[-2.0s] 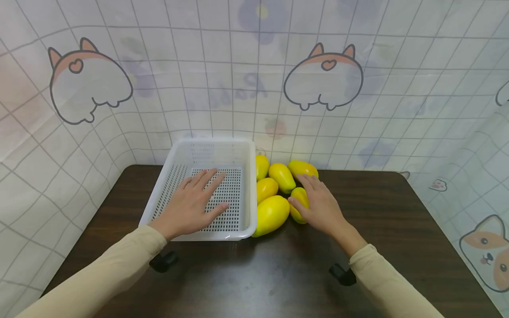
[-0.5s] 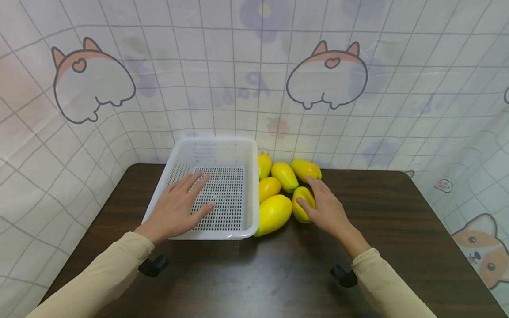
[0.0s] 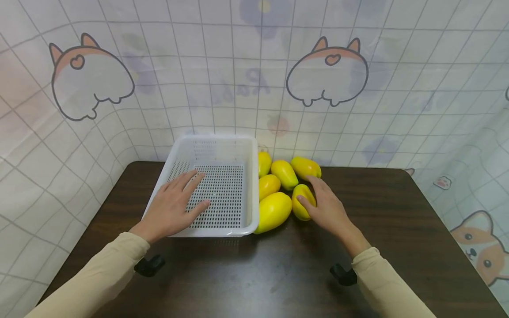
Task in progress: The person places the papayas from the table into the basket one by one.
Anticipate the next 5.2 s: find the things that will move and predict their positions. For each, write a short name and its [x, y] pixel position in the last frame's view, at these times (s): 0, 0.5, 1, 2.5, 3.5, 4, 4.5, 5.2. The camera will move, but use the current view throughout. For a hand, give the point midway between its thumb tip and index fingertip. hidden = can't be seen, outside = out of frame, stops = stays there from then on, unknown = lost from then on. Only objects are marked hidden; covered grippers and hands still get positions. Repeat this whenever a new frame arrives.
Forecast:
left hand: [208, 187] [202, 188] [195, 188] [179, 187] [172, 188] [167, 189] [162, 190] [160, 192]

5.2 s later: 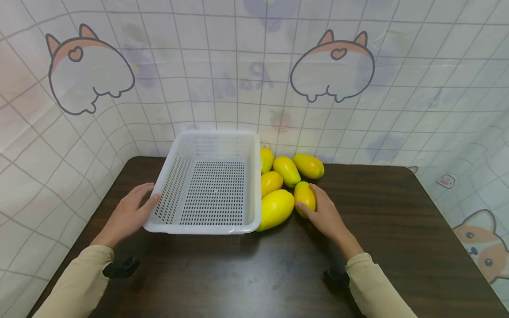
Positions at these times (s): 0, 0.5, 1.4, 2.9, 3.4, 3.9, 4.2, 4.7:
small yellow papaya: [305, 200] [306, 199] [307, 199] [305, 193] [303, 191] [298, 188] [296, 187] [290, 186]
right hand: [301, 192] [302, 192] [304, 191] [303, 185] [300, 183] [296, 180] [294, 179] [287, 177]

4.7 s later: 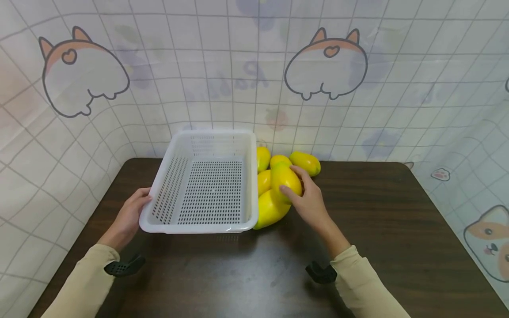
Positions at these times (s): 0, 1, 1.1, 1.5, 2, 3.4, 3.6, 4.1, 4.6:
small yellow papaya: [286, 184] [268, 181] [266, 181] [261, 180] [255, 182] [244, 185] [243, 186] [239, 188] [235, 191]
right hand: [284, 175] [267, 173] [265, 173] [260, 173] [254, 175] [242, 178] [240, 179] [235, 182] [230, 186]

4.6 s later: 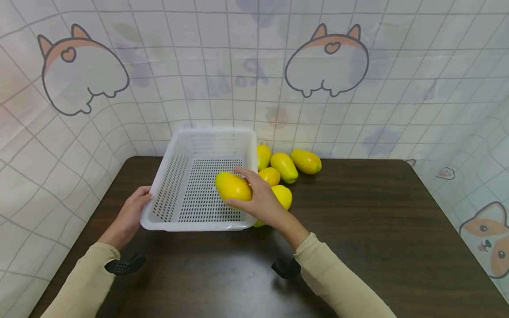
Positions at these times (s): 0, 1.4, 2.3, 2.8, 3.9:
small yellow papaya: [234, 189] [224, 195] [206, 212] stops
right hand: [230, 184] [220, 194] [221, 192] [225, 189] [242, 183]

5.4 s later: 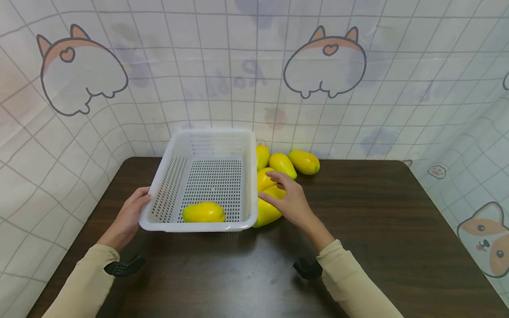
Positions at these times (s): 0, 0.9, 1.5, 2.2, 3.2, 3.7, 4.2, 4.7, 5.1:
right hand: [262, 183] [268, 184] [273, 185] [275, 188] [274, 190] [275, 191] [280, 190] [276, 196] [275, 201]

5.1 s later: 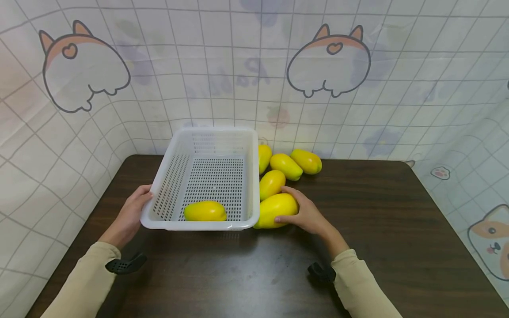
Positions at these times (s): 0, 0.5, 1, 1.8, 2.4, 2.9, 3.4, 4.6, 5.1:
large yellow papaya: [276, 211] [276, 211] [278, 211] [283, 201] [289, 193] [294, 188] [292, 185] [280, 182] [276, 181]
right hand: [276, 201] [276, 204] [279, 203] [286, 195] [294, 187] [299, 182] [298, 179] [287, 175] [283, 175]

